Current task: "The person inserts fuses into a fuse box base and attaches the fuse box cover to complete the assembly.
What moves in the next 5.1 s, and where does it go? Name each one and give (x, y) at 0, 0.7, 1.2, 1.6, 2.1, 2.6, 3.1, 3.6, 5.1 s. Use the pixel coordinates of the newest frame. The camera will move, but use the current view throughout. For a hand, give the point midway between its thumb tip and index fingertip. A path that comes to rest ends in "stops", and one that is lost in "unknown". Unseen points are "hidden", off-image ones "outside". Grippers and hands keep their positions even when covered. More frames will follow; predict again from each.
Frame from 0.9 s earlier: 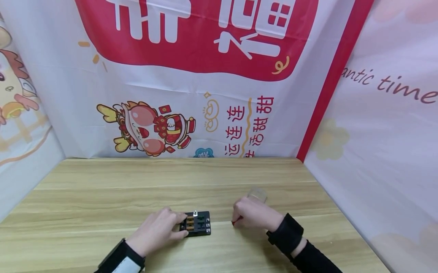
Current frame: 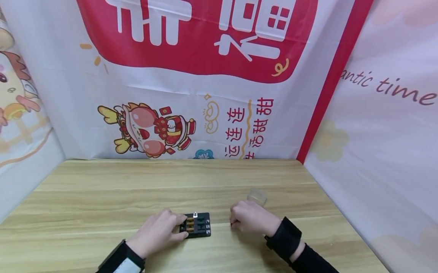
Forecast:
small red blade fuse: hidden hidden hidden hidden hidden (227, 212) (225, 212) (220, 212) (204, 222)
right hand: (232, 226) (233, 225) (232, 224) (231, 224) (229, 217) (223, 212) (223, 213) (217, 211) (201, 221)

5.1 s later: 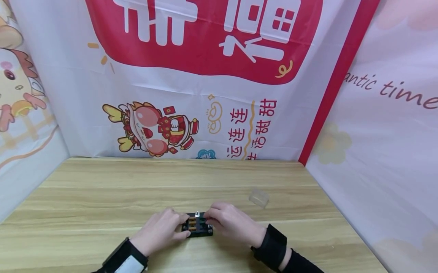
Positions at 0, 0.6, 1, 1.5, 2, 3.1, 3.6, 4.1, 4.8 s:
right hand: (203, 220) (199, 225) stops

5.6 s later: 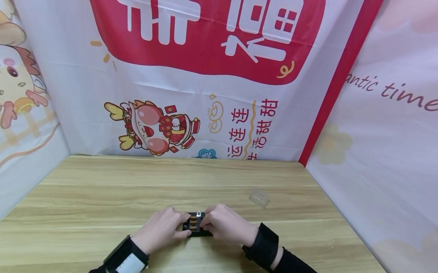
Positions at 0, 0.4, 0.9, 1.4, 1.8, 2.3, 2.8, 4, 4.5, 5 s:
right hand: (201, 227) (201, 227) (201, 227) (201, 227) (201, 227) (201, 228) (201, 228) (200, 228) (201, 229) (212, 211)

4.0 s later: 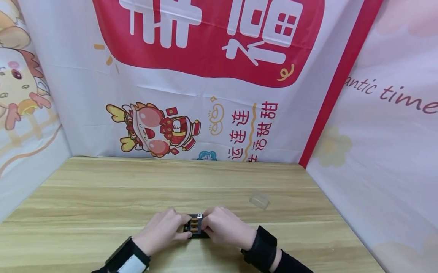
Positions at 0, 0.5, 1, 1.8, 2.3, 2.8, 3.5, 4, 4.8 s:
right hand: (201, 229) (202, 230) (213, 212) (234, 193) (252, 193) (258, 201) (258, 200) (259, 199) (255, 196)

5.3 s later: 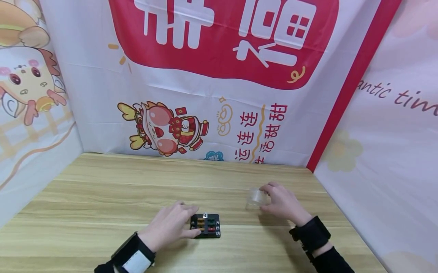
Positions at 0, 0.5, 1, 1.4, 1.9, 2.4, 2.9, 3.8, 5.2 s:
clear plastic fuse box cover: (257, 199) (245, 202) (233, 209) (224, 214) (215, 217) (209, 219) (206, 221) (205, 225) (207, 227)
left hand: (197, 219) (198, 215) (200, 215) (200, 215) (202, 215) (202, 217) (199, 220) (199, 225) (199, 229)
right hand: (257, 199) (245, 202) (233, 209) (225, 214) (217, 216) (210, 218) (208, 220) (208, 225) (209, 228)

